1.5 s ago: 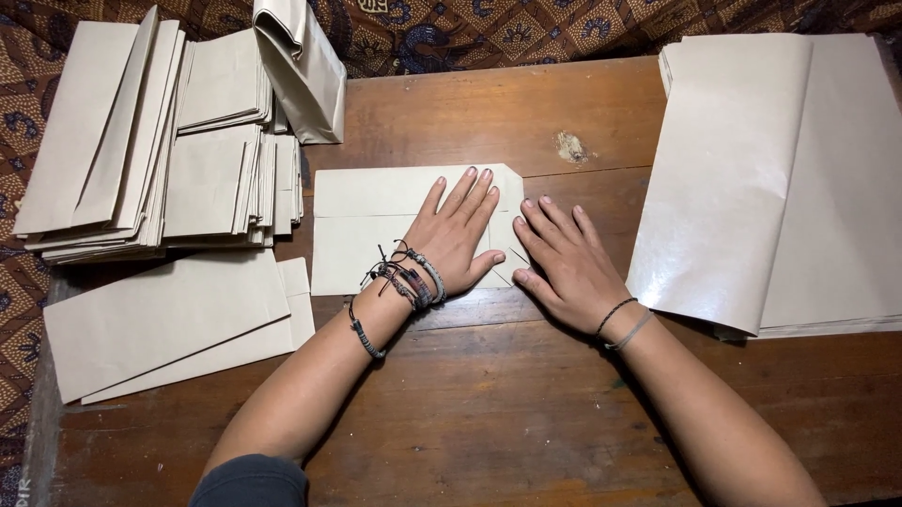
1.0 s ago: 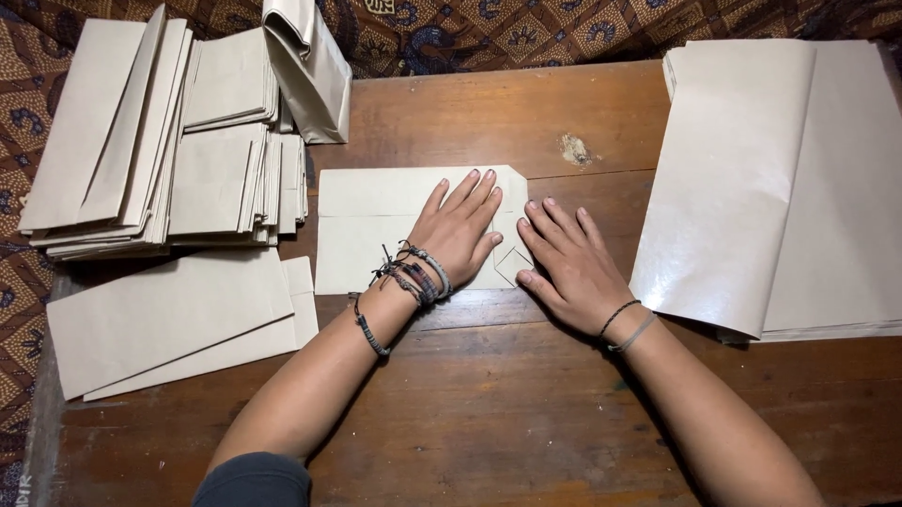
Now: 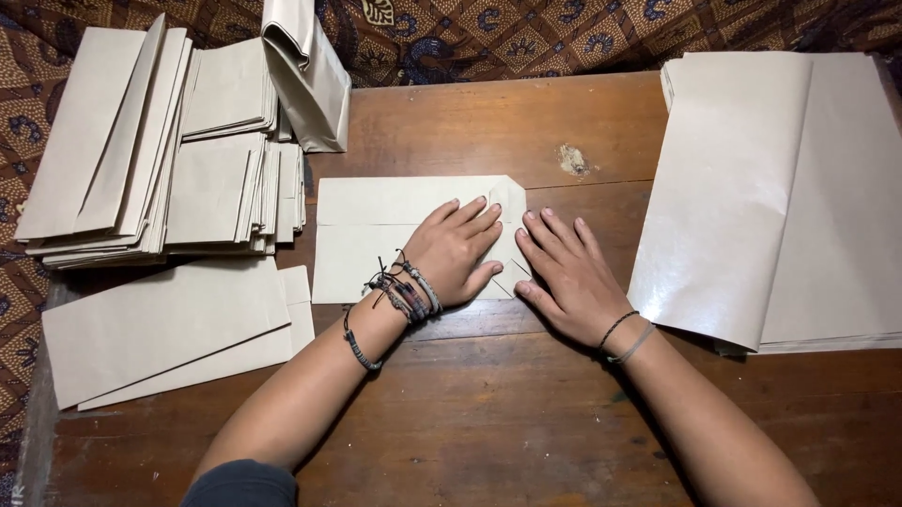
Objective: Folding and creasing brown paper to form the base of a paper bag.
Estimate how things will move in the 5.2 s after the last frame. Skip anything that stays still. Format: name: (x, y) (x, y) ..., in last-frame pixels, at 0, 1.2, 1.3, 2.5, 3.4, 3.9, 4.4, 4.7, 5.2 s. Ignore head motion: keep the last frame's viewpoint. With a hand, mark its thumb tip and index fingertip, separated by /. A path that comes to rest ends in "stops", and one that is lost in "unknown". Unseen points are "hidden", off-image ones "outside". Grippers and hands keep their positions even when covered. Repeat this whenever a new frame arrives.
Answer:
left hand: (504, 268)/(504, 225) (505, 257)/(488, 265) (505, 258)/(488, 265) (511, 265)/(496, 259) (510, 274)/(515, 232) (510, 275)/(514, 233) (510, 275)/(512, 224) (510, 276)/(506, 221) (508, 274)/(492, 208)
right hand: (515, 288)/(516, 235) (518, 288)/(518, 237) (517, 287)/(518, 236) (518, 287)/(519, 239) (518, 265)/(525, 214) (529, 255)/(520, 214) (518, 267)/(519, 216) (522, 265)/(521, 217) (518, 277)/(516, 223)

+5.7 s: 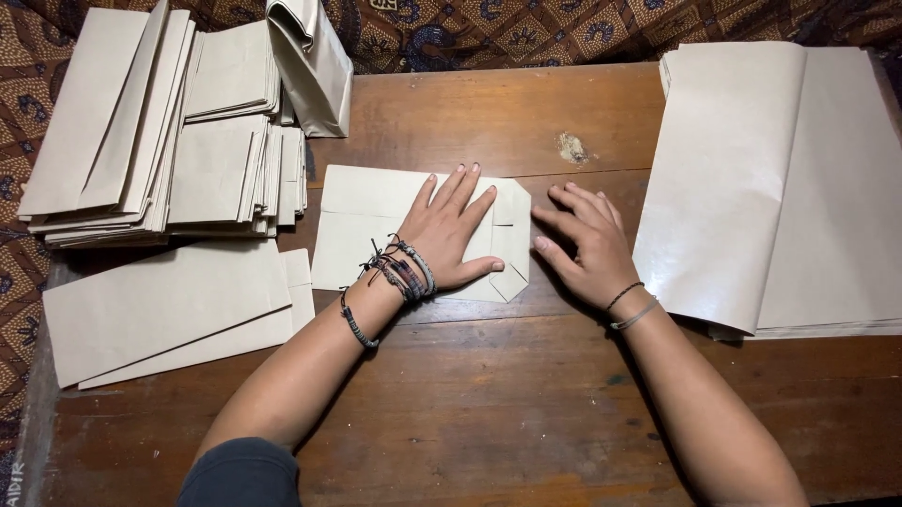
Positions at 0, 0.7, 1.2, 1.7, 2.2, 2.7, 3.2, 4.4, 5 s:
left hand: (506, 266)/(492, 192) (513, 276)/(499, 197) (510, 288)/(509, 203) (511, 289)/(510, 202) (510, 291)/(509, 203) (511, 293)/(509, 204) (511, 297)/(505, 199) (507, 284)/(532, 230) (527, 321)/(531, 253)
right hand: (536, 241)/(533, 211) (526, 251)/(516, 224) (535, 242)/(526, 213) (520, 279)/(529, 210) (529, 291)/(526, 235) (520, 282)/(535, 210) (549, 246)/(552, 201) (541, 257)/(555, 200) (529, 241)/(525, 201)

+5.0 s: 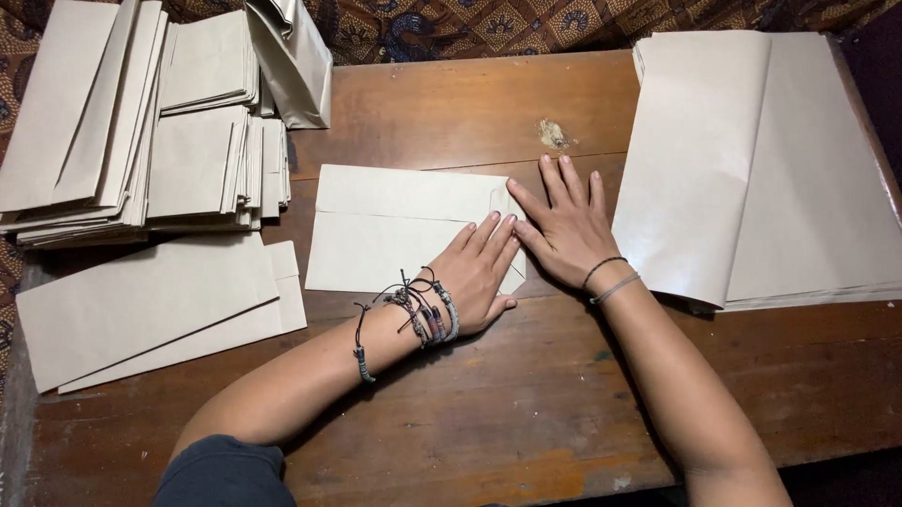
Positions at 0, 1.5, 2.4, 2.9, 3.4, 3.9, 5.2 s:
flat brown paper bag with folded base: (419, 231) (410, 211) (413, 220) (430, 207) (432, 210) (527, 142) (456, 190)
left hand: (515, 302)/(516, 236) (511, 291)/(501, 197) (505, 322)/(523, 265) (473, 276)/(462, 212) (472, 277)/(476, 217) (471, 262)/(475, 200) (435, 343)/(440, 274)
right hand: (514, 223)/(508, 185) (534, 234)/(516, 201) (519, 233)/(499, 203) (539, 218)/(540, 198) (537, 219)/(572, 178) (622, 181)/(615, 183) (486, 279)/(488, 218)

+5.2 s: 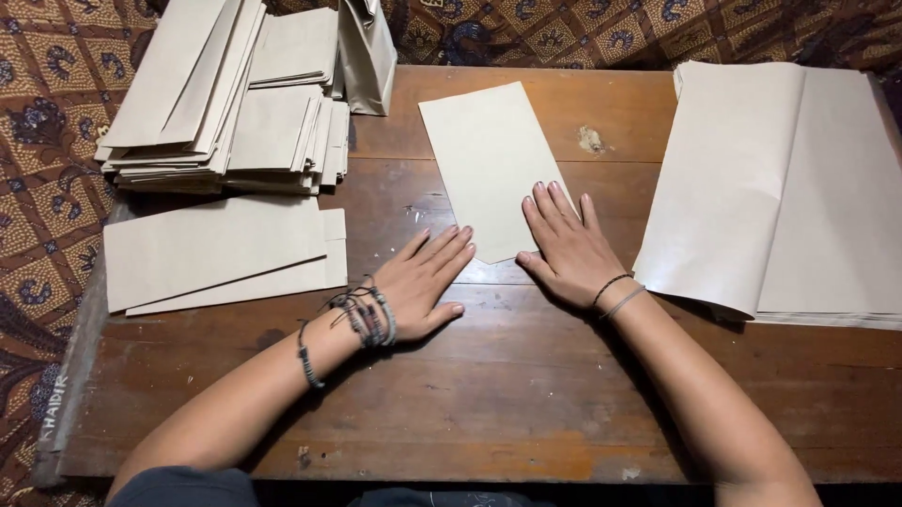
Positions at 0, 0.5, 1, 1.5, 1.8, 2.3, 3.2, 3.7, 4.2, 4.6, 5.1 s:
flat brown paper bag with folded base: (499, 172) (503, 161) (503, 164) (506, 169) (505, 169) (507, 179) (510, 181) (514, 182) (513, 195) stops
left hand: (464, 310)/(475, 248) (485, 308)/(506, 245) (468, 309)/(489, 251) (551, 307)/(567, 241) (476, 323)/(497, 261) (430, 316)/(462, 269) (509, 255)/(526, 197) (486, 270)/(487, 211) (516, 167)/(503, 126) (516, 148)/(491, 115) (516, 151)/(473, 105)
right hand: (517, 257)/(524, 203) (507, 284)/(510, 223) (557, 283)/(560, 225) (558, 285)/(563, 231) (561, 284)/(563, 228) (500, 323)/(470, 260) (492, 269)/(498, 205) (510, 277)/(518, 216) (516, 165)/(534, 131) (524, 147)/(545, 122) (518, 143)/(556, 113)

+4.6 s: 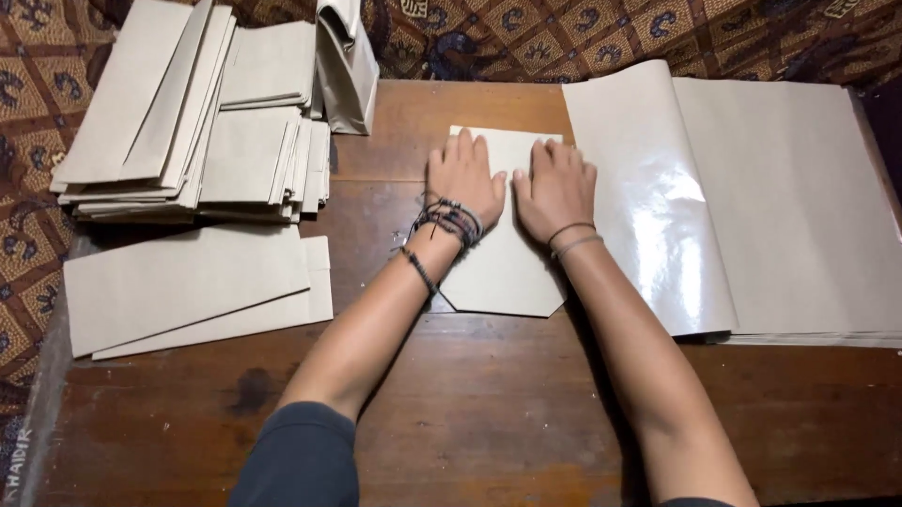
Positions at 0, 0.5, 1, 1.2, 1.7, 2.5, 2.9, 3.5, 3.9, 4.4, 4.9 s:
flat brown paper bag with folded base: (505, 218) (502, 217) (499, 232) (496, 234) (492, 257) (503, 249) (507, 247) (508, 247) (523, 255) (490, 241) (507, 147)
left hand: (505, 171)/(480, 136) (507, 179)/(461, 128) (501, 212)/(464, 156) (505, 228)/(461, 159) (463, 363)/(452, 270) (461, 344)/(476, 279) (455, 358)/(477, 299) (457, 397)/(476, 328) (420, 386)/(441, 338) (487, 344)/(487, 310) (384, 132)/(398, 147)
right hand: (514, 171)/(535, 144) (509, 168)/(546, 135) (503, 227)/(542, 181) (516, 222)/(560, 184) (514, 334)/(538, 271) (512, 362)/(521, 288) (505, 387)/(502, 307) (497, 404)/(489, 321) (558, 405)/(546, 339) (560, 336)/(561, 277) (593, 272)/(616, 230)

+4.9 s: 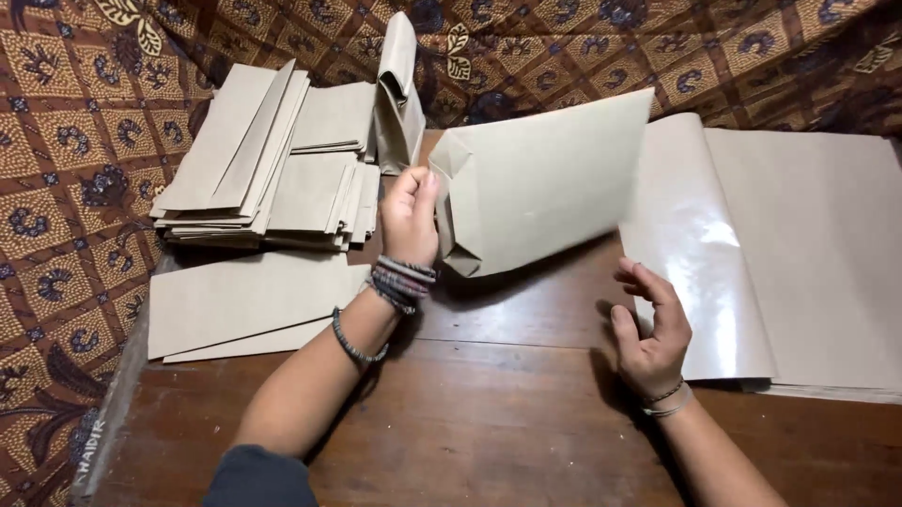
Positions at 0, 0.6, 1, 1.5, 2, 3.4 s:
flat brown paper bag with folded base: (536, 187) (549, 239) (512, 208) (515, 227) (497, 242) (506, 241)
left hand: (427, 172)/(438, 186) (496, 275)/(506, 228) (493, 268)/(473, 226) (504, 305)/(516, 265) (503, 317)/(515, 268) (506, 289)/(505, 264)
right hand: (615, 305)/(637, 266) (581, 295)/(606, 250) (561, 318)/(570, 285) (573, 314)/(586, 285) (564, 320)/(577, 280) (561, 318)/(566, 287)

